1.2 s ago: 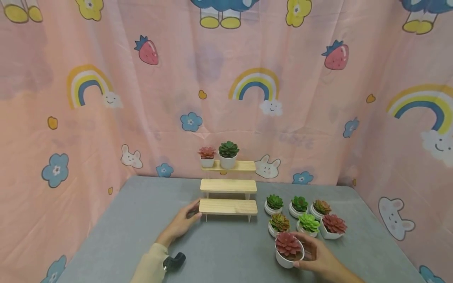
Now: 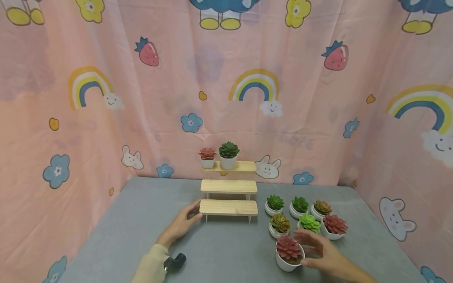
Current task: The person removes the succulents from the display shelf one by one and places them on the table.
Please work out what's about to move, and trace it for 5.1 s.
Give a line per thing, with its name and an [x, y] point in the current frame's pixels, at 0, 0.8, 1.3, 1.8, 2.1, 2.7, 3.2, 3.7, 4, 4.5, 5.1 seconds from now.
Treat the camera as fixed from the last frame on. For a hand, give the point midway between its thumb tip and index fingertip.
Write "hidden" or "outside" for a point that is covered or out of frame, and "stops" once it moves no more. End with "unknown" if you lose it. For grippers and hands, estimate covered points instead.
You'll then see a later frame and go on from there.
dark green succulent in round white pot: [229, 156] [229, 156] [229, 156] [229, 156] [229, 156] [229, 156] [228, 155] [228, 155] [229, 155] [230, 158] [244, 159]
right hand: [301, 239] [293, 211] [277, 194] [263, 180] [255, 173] [245, 157] [240, 152] [238, 151] [236, 153] [236, 155] [249, 157]

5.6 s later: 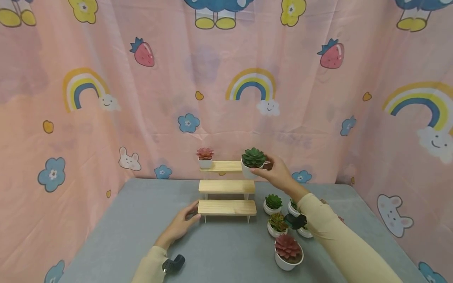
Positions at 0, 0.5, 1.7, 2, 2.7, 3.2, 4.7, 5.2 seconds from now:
dark green succulent in round white pot: [253, 163] [263, 170] [289, 195] [296, 201] [312, 221] [319, 231] [323, 245] [323, 249]
right hand: [263, 160] [273, 167] [299, 191] [306, 198] [320, 216] [327, 225] [330, 240] [328, 243]

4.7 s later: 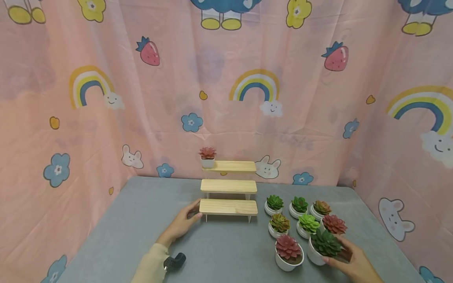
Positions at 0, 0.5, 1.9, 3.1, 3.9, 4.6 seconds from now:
right hand: [331, 241] [329, 245] [340, 229] [301, 190] [275, 177] [250, 169]

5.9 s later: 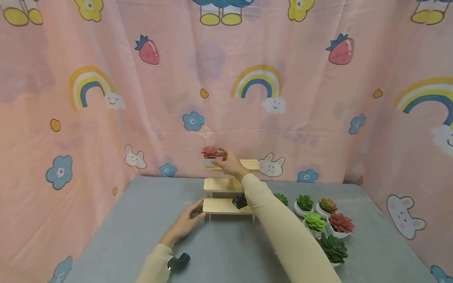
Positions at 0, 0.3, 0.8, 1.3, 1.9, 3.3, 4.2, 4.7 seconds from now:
pink succulent in small angular white pot: [210, 156] [211, 156] [211, 158] [217, 160] [227, 159] [260, 167] [291, 181] [310, 192]
right hand: [221, 154] [220, 155] [219, 158] [226, 161] [236, 159] [267, 168] [299, 180] [319, 190]

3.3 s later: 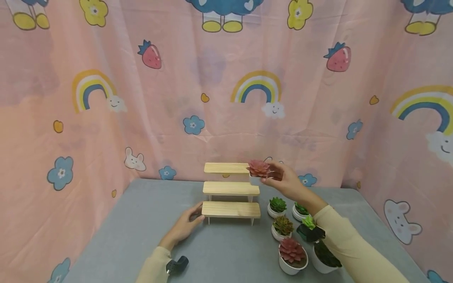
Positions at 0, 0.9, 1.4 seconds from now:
pink succulent in small angular white pot: [259, 171] [290, 184] [309, 195]
right hand: [266, 171] [297, 183] [317, 193]

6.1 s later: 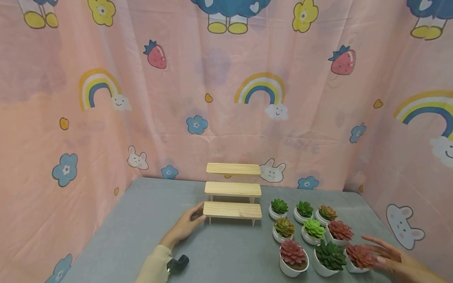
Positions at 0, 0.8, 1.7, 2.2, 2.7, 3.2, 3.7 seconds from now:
right hand: [372, 241] [362, 217] [324, 200] [301, 193] [279, 189] [270, 189] unknown

